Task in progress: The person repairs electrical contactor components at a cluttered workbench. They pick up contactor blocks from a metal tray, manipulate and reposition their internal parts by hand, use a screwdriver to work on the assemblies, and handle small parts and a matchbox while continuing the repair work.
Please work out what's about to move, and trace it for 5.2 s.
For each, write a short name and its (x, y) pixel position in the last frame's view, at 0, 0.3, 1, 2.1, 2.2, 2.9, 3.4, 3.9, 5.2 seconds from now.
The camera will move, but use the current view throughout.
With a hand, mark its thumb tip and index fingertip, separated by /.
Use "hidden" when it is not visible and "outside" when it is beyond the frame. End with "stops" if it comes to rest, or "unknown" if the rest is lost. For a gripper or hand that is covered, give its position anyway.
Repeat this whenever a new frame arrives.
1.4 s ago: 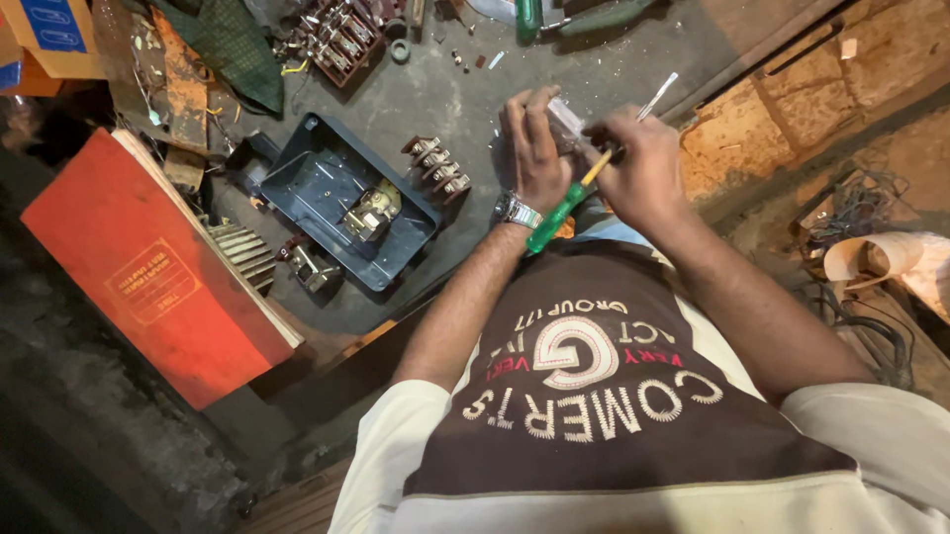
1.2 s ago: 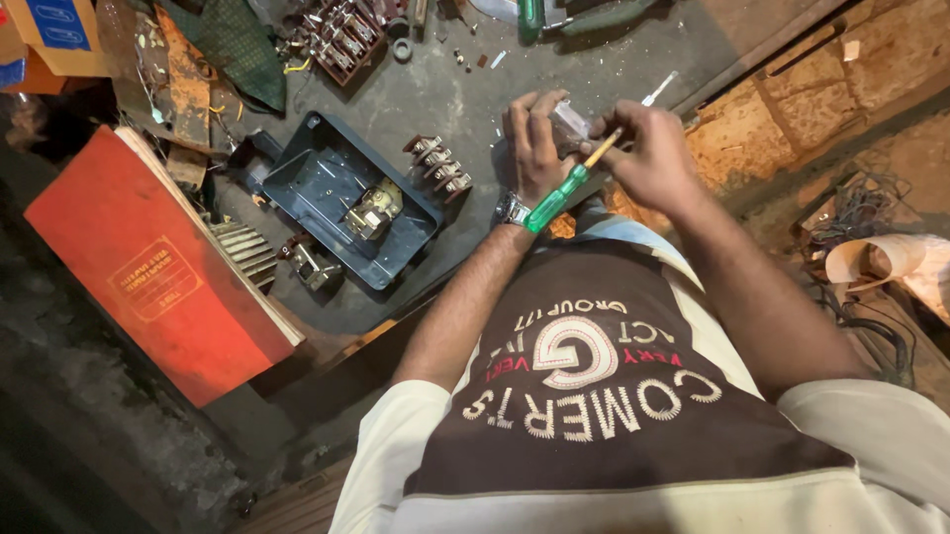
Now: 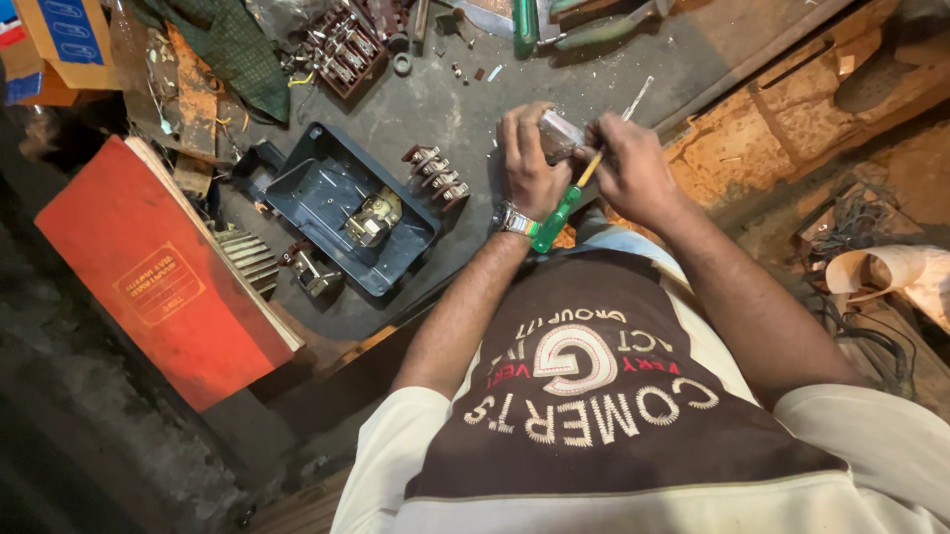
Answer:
green-handled screwdriver: (589, 169) (593, 163) (594, 166) (600, 166) (601, 163) (593, 169) (602, 166) (593, 171) (636, 173)
left hand: (560, 153)/(544, 103) (564, 151)/(549, 103) (570, 151)/(562, 109) (569, 148)/(547, 95) (569, 150)/(548, 96) (567, 147)/(543, 97) (568, 149)/(548, 99) (569, 145)/(548, 96) (549, 127)/(547, 106)
right hand: (591, 155)/(598, 143) (586, 153)/(597, 144) (587, 156)/(599, 147) (583, 148)/(595, 140) (585, 148)/(598, 142) (584, 146)/(592, 139) (591, 146)/(597, 133) (603, 150)/(596, 147) (585, 142)/(582, 123)

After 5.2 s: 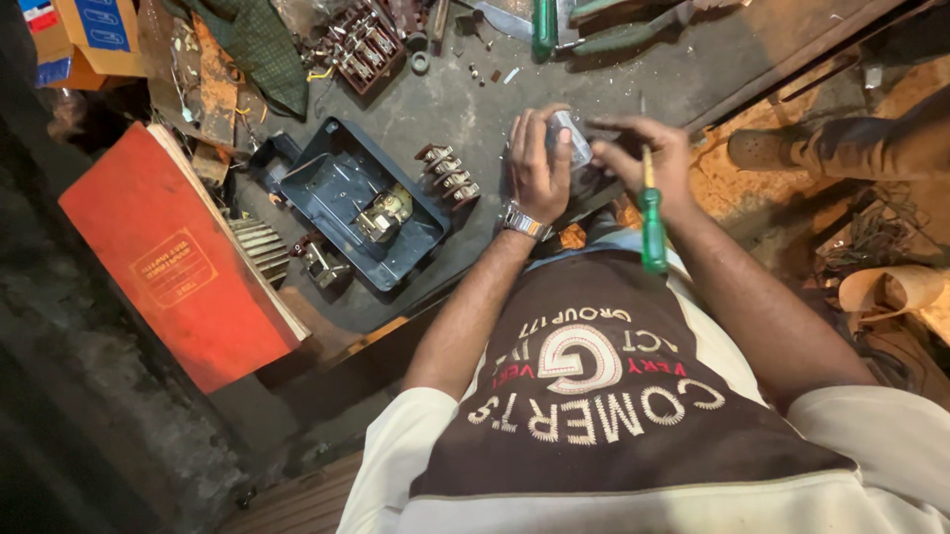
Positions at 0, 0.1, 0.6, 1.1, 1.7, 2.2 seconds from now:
green-handled screwdriver: (649, 181) (629, 183) (617, 178) (618, 185) stops
red, white and blue matchbox: (572, 139) (569, 137) (566, 118) (566, 129) (568, 110) (573, 117)
left hand: (563, 131)/(562, 110) (561, 129)/(559, 108) (575, 130)/(558, 128) (565, 133)/(545, 128) (543, 126)/(541, 122) (550, 136)/(542, 139)
right hand: (599, 147)/(597, 128) (580, 158)/(583, 130) (583, 146)/(589, 121) (587, 154)/(589, 133) (587, 144)/(587, 123) (596, 155)/(586, 132)

